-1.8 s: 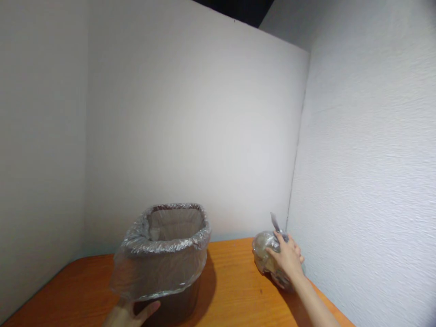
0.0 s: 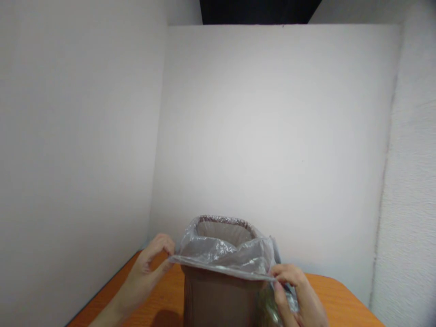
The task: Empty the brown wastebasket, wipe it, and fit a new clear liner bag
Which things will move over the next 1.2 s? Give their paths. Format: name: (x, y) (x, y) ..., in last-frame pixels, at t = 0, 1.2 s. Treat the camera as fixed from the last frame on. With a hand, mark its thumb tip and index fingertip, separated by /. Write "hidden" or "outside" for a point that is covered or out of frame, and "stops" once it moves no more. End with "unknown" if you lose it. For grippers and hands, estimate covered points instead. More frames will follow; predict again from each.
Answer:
empty clear liner bag: (223, 250) (221, 239)
left hand: (177, 255)/(172, 262) (207, 211)/(205, 213)
right hand: (279, 282)/(276, 283) (238, 218)/(238, 220)

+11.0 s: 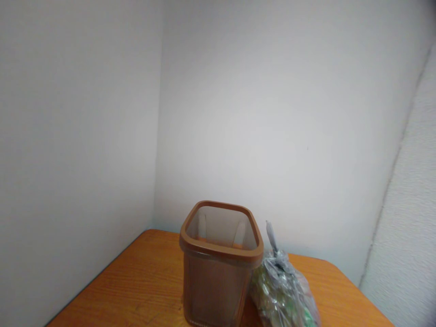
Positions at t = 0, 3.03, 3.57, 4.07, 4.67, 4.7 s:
clear bag filled with trash: (283, 292) (288, 275) hidden hidden (226, 225) (226, 227)

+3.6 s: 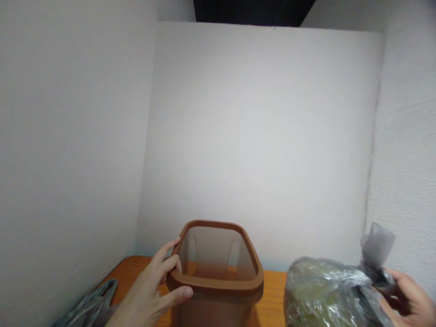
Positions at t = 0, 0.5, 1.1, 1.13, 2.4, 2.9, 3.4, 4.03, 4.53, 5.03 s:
clear bag filled with trash: hidden hidden (218, 249) (217, 251) (221, 266) (216, 271) (219, 264) (216, 259) (211, 262) (210, 276)
left hand: (191, 289)/(179, 286) (191, 292)/(187, 279) (185, 282)/(181, 254) (182, 272)/(178, 248) (206, 251)/(202, 242) (218, 247)/(214, 249) (190, 240)/(198, 231) (180, 212)/(178, 217) (167, 226)/(165, 233) unknown

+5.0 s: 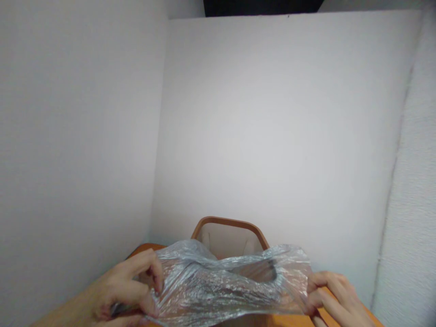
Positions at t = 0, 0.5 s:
clear bag filled with trash: (228, 271) (227, 284)

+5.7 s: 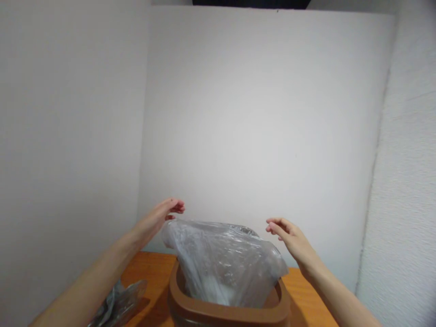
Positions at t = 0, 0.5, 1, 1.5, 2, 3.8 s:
right hand: (269, 222)/(266, 224) (255, 236)/(255, 245) (254, 215)/(255, 220) (288, 233)/(284, 245) (293, 256)/(300, 265) (286, 209)/(294, 223)

